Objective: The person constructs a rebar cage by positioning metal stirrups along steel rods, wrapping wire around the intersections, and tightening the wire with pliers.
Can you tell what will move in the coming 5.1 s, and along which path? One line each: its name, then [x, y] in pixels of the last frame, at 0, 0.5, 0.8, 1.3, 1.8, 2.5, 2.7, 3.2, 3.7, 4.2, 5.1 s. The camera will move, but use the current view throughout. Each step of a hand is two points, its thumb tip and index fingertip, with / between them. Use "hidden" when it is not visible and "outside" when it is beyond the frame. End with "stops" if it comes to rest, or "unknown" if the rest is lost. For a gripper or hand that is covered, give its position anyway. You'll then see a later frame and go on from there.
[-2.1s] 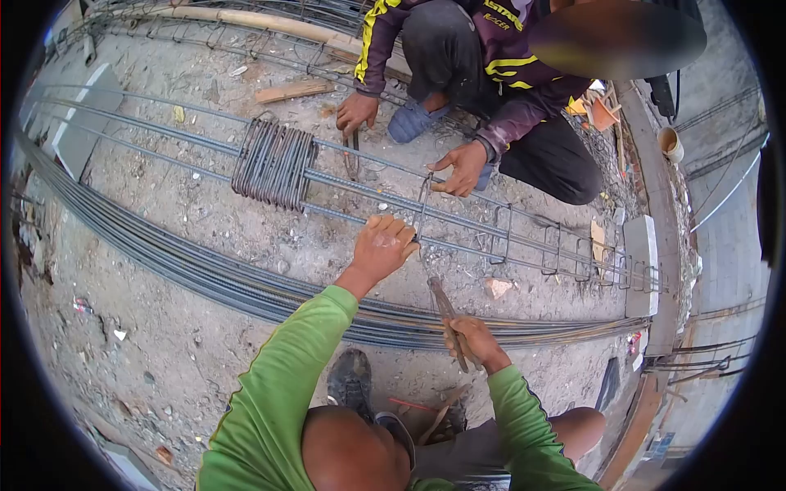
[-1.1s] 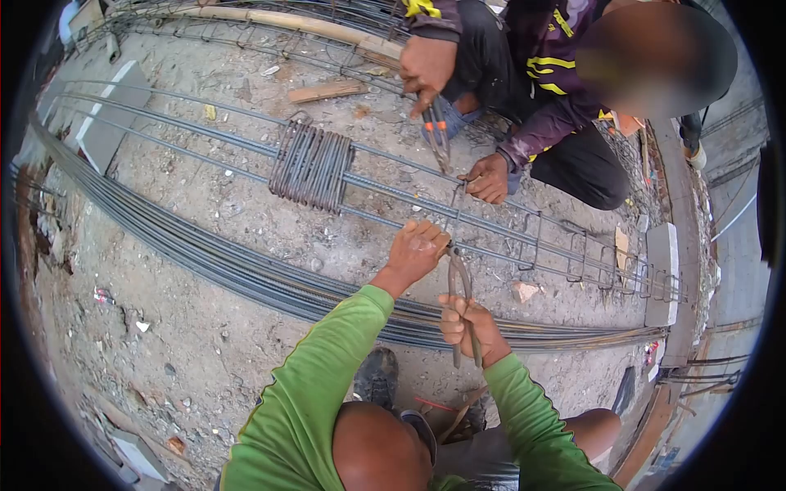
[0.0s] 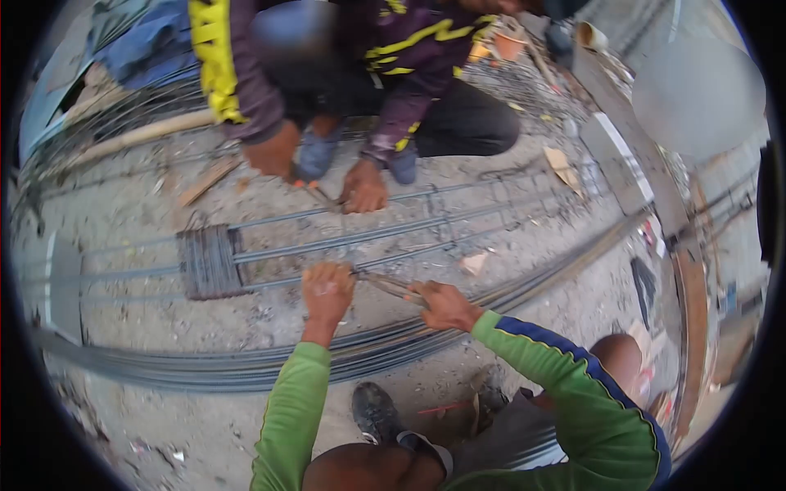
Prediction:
rusty steel pliers: [391, 286] [376, 302] [376, 317] [385, 300] [391, 287] [383, 298] [387, 310] [392, 299] [383, 304] [386, 309] [384, 311]
right hand: [426, 310]/[412, 286] [395, 337]/[397, 326] [393, 338]/[380, 345] [422, 327]/[427, 308] [436, 313]/[429, 289] [414, 329]/[413, 320] [410, 341]/[399, 352] [429, 327]/[432, 308] [404, 343]/[402, 349] [403, 360]/[411, 349] [390, 344]/[389, 353]

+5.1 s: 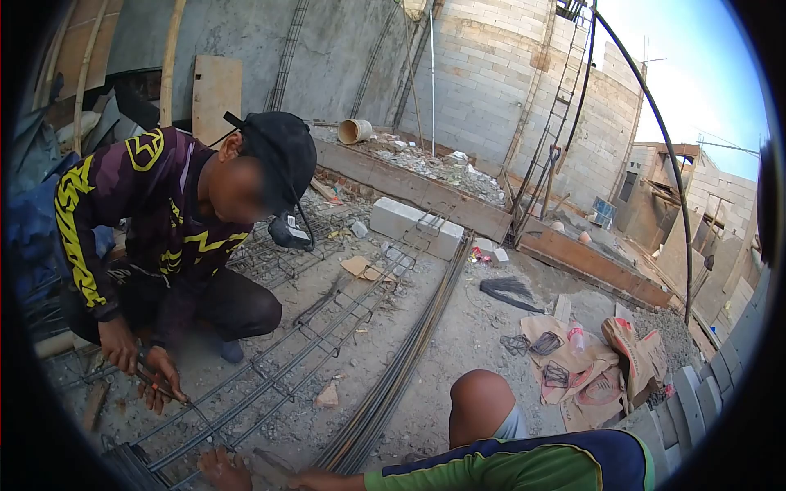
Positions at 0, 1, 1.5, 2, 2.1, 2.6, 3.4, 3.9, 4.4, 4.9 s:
rusty steel pliers: [278, 466] [296, 473] [304, 475] [310, 475] [311, 475] stops
piece of tie wire: hidden hidden hidden hidden hidden outside hidden [173, 465] outside hidden
left hand: [236, 456]/[221, 450] [253, 483]/outside [232, 484]/[241, 486] unknown
right hand: [292, 486]/outside outside [323, 487]/[312, 478] unknown

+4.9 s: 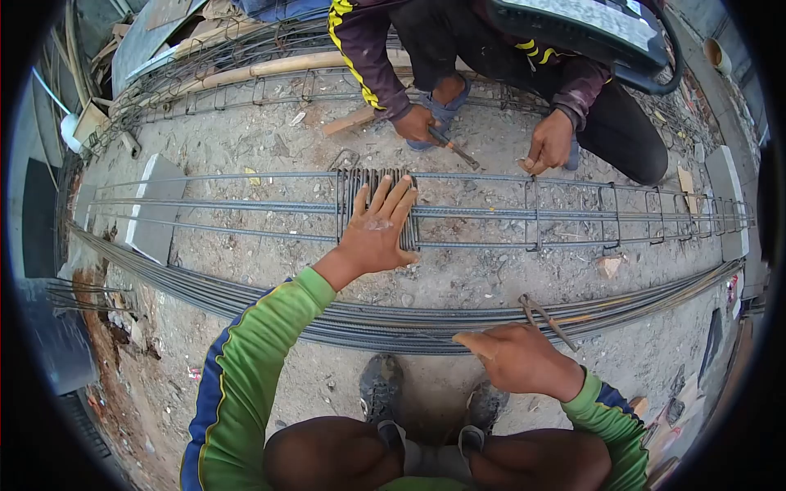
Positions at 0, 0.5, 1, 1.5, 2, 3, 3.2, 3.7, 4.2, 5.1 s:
bunch of metal stirrups: [377, 209] [372, 208] [371, 208] [370, 208] [273, 206] [193, 205] stops
piece of tie wire: [432, 336] [434, 342] [437, 352] [423, 340] [457, 348] [474, 367] [466, 369] [441, 366] [423, 362] [396, 355]
rectangular metal stirrup: hidden hidden hidden hidden hidden [215, 205] [223, 198] [284, 209] stops
left hand: [413, 256]/[411, 188] [404, 249]/[401, 187] [402, 246]/[402, 179] [402, 245]/[405, 177] [286, 245]/[288, 170] [199, 213]/[195, 211] [216, 209]/[213, 208] [360, 364]/[369, 325] [365, 352]/[360, 347] [208, 226]/[207, 183]
right hand: [488, 359]/[460, 339] [482, 364]/[458, 343] [485, 370]/[462, 349] [465, 360]/[446, 343] [499, 367]/[479, 350] [512, 384]/[498, 372] [508, 387]/[496, 374] [484, 383]/[471, 373] [474, 382]/[461, 380] [430, 348]/[415, 347]

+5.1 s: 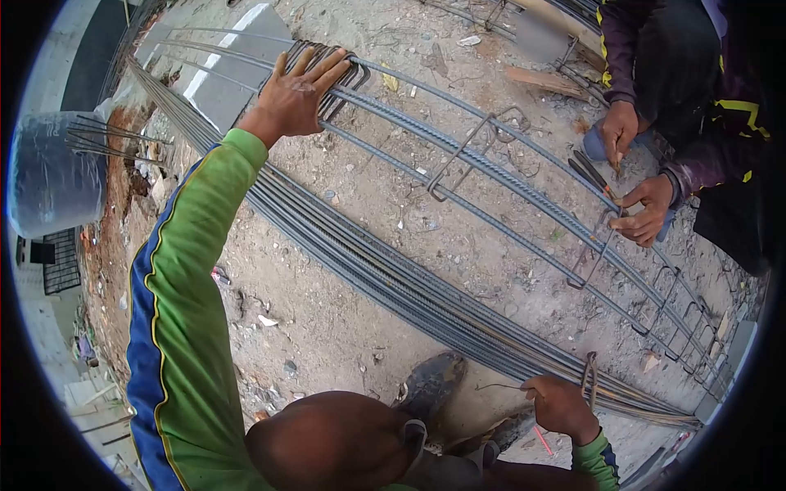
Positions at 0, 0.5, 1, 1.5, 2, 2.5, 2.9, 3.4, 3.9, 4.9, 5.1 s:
bunch of metal stirrups: [313, 83] [306, 76] [308, 76] [301, 75] [307, 80] [308, 73] [307, 77] [298, 74] [261, 61] [253, 65] [253, 65]
piece of tie wire: [501, 387] [536, 402] [544, 413] [534, 402] [533, 403] [537, 400] [531, 387] [519, 371] [538, 386] [540, 410] [543, 416]
rectangular metal stirrup: hidden hidden hidden hidden hidden hidden hidden hidden hidden [328, 86] [370, 106]
left hand: [319, 119]/[347, 62] [292, 114]/[326, 57] [294, 123]/[312, 62] [301, 74]/[300, 56] [305, 62]/[309, 56] [325, 87]/[351, 52] [292, 125]/[321, 61] [278, 108]/[306, 60] [249, 96]/[262, 55] [303, 99]/[309, 92] [328, 112]/[334, 105]
right hand: [540, 395]/[527, 388] [565, 415]/[557, 408] [565, 428]/[560, 423] [563, 415]/[556, 410] [563, 417]/[555, 411] [566, 416]/[559, 409] [554, 397]/[545, 391] [540, 378]/[530, 372] [557, 395]/[547, 391] [568, 427]/[561, 421] [568, 432]/[563, 426]

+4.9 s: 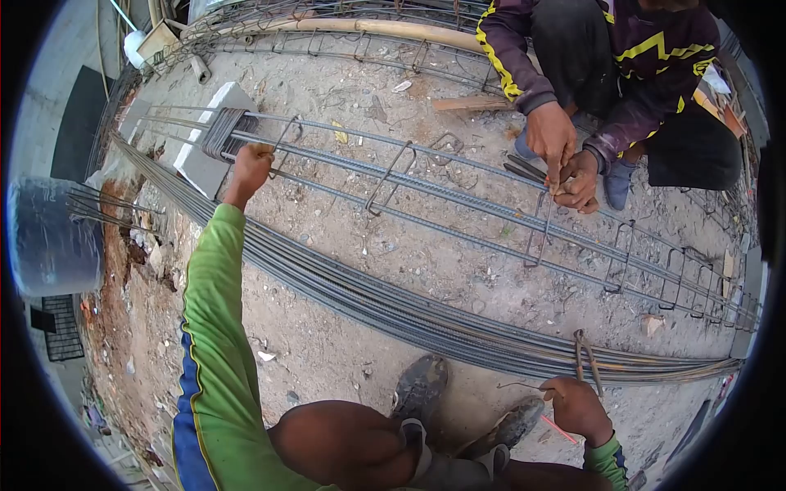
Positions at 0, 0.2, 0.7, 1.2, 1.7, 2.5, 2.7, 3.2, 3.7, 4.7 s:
piece of tie wire: [519, 384] [524, 389] [519, 406] [516, 409] [517, 406] [509, 403] [510, 402] [519, 377] [506, 299] [526, 279]
rectangular metal stirrup: [391, 178] [391, 178] [393, 176] [419, 183] [424, 184] stops
rectangular metal stirrup: [286, 146] [319, 156] [311, 156] stops
left hand: [269, 158]/[273, 153] [287, 166]/[292, 160] [387, 190]/[381, 186] [412, 199]/[408, 195] [417, 201]/[413, 197] [537, 272]/[522, 259] [537, 274]/[524, 260] [539, 269]/[530, 262] [535, 264]/[526, 259] [537, 263]/[528, 256]
right hand: [555, 395]/[545, 390] [557, 400]/[549, 394] [553, 416]/[545, 406] [552, 424]/[542, 409] [552, 423]/[542, 408] [541, 417]/[534, 406] [540, 417]/[535, 405] [544, 388]/[533, 378] [507, 328]/[502, 323] [524, 300]/[517, 296]

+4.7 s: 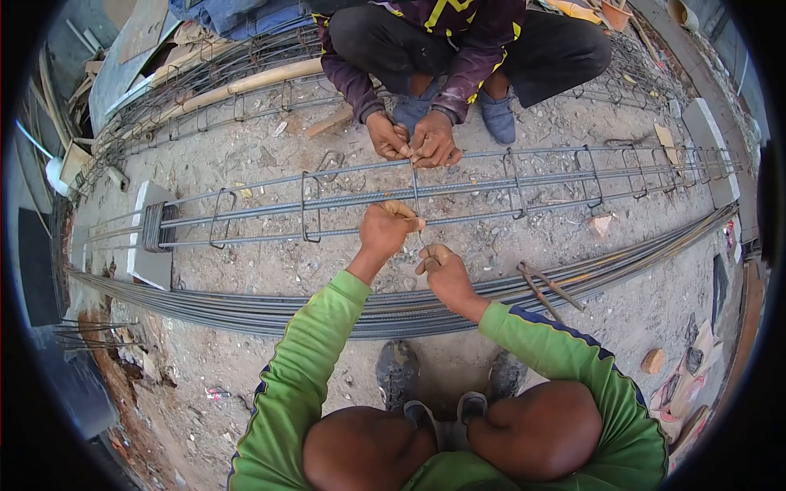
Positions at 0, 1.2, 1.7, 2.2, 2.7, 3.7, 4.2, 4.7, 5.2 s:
piece of tie wire: [421, 241] [421, 223] [424, 222] [427, 227] [419, 229] stops
left hand: [422, 223]/[412, 221] [418, 230]/[413, 230] [417, 232]/[413, 228] [419, 234]/[411, 221] [413, 238]/[414, 226] [407, 240]/[411, 217] [416, 235]/[409, 217] stops
right hand: [428, 258]/[421, 258] [427, 208]/[441, 210] [430, 209]/[441, 202] [436, 246]/[437, 231] [428, 250]/[428, 238] [435, 222]/[445, 222] [420, 258]/[426, 269] [524, 286]/[539, 267] [544, 294]/[550, 278]

